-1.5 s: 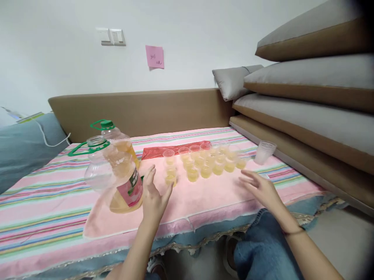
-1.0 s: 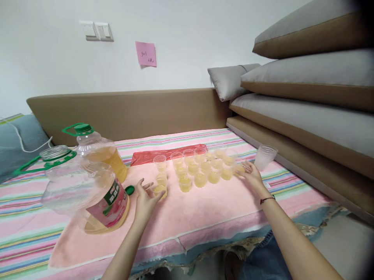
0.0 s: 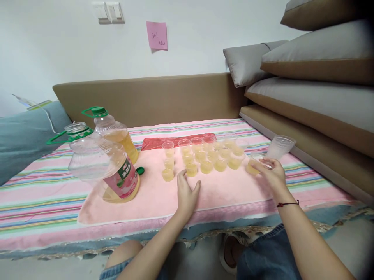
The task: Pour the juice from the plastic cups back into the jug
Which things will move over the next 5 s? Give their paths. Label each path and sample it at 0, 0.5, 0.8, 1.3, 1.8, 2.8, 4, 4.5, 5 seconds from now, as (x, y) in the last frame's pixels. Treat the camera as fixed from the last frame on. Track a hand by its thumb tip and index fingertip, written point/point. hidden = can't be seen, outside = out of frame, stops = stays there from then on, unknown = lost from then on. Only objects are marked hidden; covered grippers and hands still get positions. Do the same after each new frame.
clear plastic cup: (255, 165) (263, 160) (258, 160) (226, 168) (220, 172) (217, 173) (218, 170) (220, 171) (223, 166)
clear plastic cup: (191, 168) (191, 167) (194, 177) (203, 186) stops
left hand: (196, 180)/(188, 171) (196, 169)/(189, 166) (200, 178)/(192, 173) (209, 192)/(201, 178) (209, 193)/(202, 178) (210, 193)/(204, 179) (215, 193)/(203, 178) (215, 191)/(202, 177) (214, 190)/(202, 177)
right hand: (251, 163)/(263, 160) (259, 160)/(274, 156) (254, 160)/(267, 152) (220, 175)/(226, 160) (221, 178)/(218, 164) (221, 177)/(210, 165) (221, 173)/(207, 169) (224, 173)/(211, 166) (223, 173)/(223, 158)

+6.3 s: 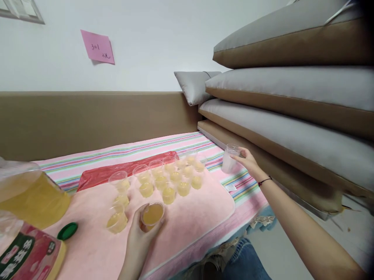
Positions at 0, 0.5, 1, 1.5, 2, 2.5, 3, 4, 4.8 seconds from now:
clear plastic cup: (197, 181) (197, 181) (197, 181) (196, 184) (201, 184) (200, 180) (198, 178) (188, 178) (200, 176)
left hand: (163, 215)/(149, 205) (163, 216)/(149, 206) (163, 217)/(150, 206) (163, 219)/(150, 208) (162, 222)/(150, 210) (163, 226)/(147, 209) (160, 237)/(141, 214) (159, 247)/(140, 221) (159, 239)/(139, 216)
right hand: (231, 155)/(236, 148) (230, 151)/(233, 147) (231, 150)/(236, 144) (195, 188)/(199, 174) (199, 184)/(206, 173) (196, 185)/(202, 170) (198, 182)/(198, 167) (196, 179)/(184, 173) (195, 182)/(202, 167)

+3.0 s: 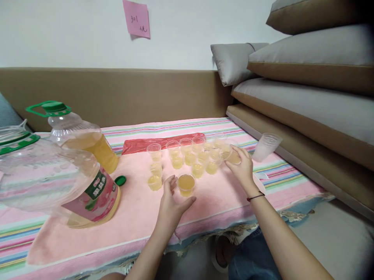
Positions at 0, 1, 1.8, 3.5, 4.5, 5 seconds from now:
clear plastic cup: (230, 156) (220, 154) (232, 154) (268, 144) stops
left hand: (194, 195)/(175, 177) (194, 202)/(174, 181) (192, 197)/(173, 178) (187, 192)/(167, 175) (157, 185)/(138, 170) (160, 183)/(144, 171)
right hand: (228, 160)/(230, 146) (227, 157)/(214, 150) (225, 160)/(233, 148) unknown

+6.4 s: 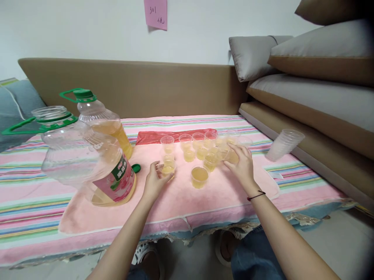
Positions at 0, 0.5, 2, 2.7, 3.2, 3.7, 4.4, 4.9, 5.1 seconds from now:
clear plastic cup: (224, 155) (225, 155) (217, 156) (198, 169) (202, 172) (217, 163) (299, 157) (297, 162) (296, 161)
clear plastic cup: (167, 168) (167, 168) (187, 177) (189, 184) (193, 186) (194, 184) (172, 179) stops
left hand: (173, 172)/(161, 163) (173, 172)/(161, 162) (197, 182)/(182, 163) (198, 192)/(187, 171) (202, 197)/(192, 173) (201, 195)/(189, 172) (185, 183)/(170, 164) (181, 183)/(166, 164) (183, 182)/(166, 164)
right hand: (225, 159)/(226, 144) (225, 159)/(226, 144) (212, 163)/(219, 144) (209, 168)/(194, 161) (209, 170)/(193, 173) (221, 165)/(218, 156) (290, 157)/(300, 154) (289, 161)/(298, 160) (288, 161)/(297, 160)

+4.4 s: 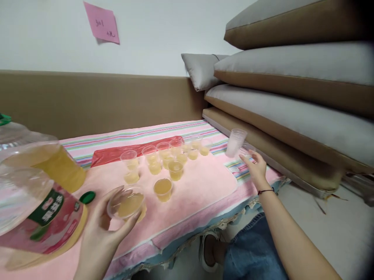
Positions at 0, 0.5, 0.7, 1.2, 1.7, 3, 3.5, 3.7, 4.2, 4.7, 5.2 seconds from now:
clear plastic cup: (126, 205) (125, 202) (127, 203) (124, 203) (130, 204) (159, 219) (164, 219) (165, 220) (166, 220) (166, 222) (162, 221)
clear plastic cup: (205, 149) (205, 149) (205, 149) (205, 149) (204, 152) (175, 187) (173, 195) (172, 200) (174, 203) (181, 194) (199, 167)
left hand: (138, 208)/(122, 189) (137, 207)/(119, 189) (138, 207)/(120, 189) (136, 206)/(120, 189) (136, 207)/(122, 191) (168, 231)/(158, 203) (175, 233)/(163, 203) (175, 233)/(163, 205) (175, 236)/(165, 207) (175, 236)/(164, 206) (170, 232)/(160, 205)
right hand: (240, 155)/(248, 151) (242, 158)/(249, 156) (241, 159)/(249, 156) (230, 153)/(237, 144) (200, 151)/(206, 146) (173, 196)/(170, 179) (178, 194)/(165, 187) (179, 195)/(164, 191) (177, 204)/(164, 210) (187, 191)/(173, 198) (192, 177)/(198, 157)

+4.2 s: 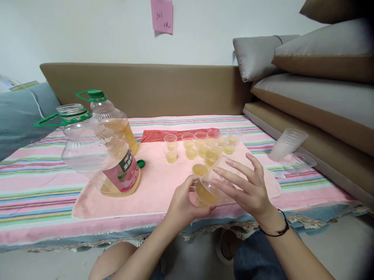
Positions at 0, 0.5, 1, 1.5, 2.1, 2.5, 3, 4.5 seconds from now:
clear plastic cup: (206, 193) (206, 194) (203, 192) (202, 191) (207, 194) (206, 192) (203, 192) (160, 159)
clear plastic cup: (217, 180) (224, 174) (242, 157) (323, 147) (298, 157) (298, 157) (299, 156) hidden
left hand: (214, 207)/(205, 182) (214, 207)/(204, 181) (210, 203)/(201, 179) (206, 196)/(199, 177) (212, 198)/(204, 180) (211, 198)/(202, 179) (208, 199)/(200, 179) (112, 184)/(82, 177)
right hand: (223, 181)/(212, 181) (232, 173)/(220, 174) (233, 164)/(244, 146) (312, 146)/(325, 144) (305, 152)/(326, 147) (299, 153)/(318, 147) (305, 151)/(323, 145) (148, 169)/(162, 139)

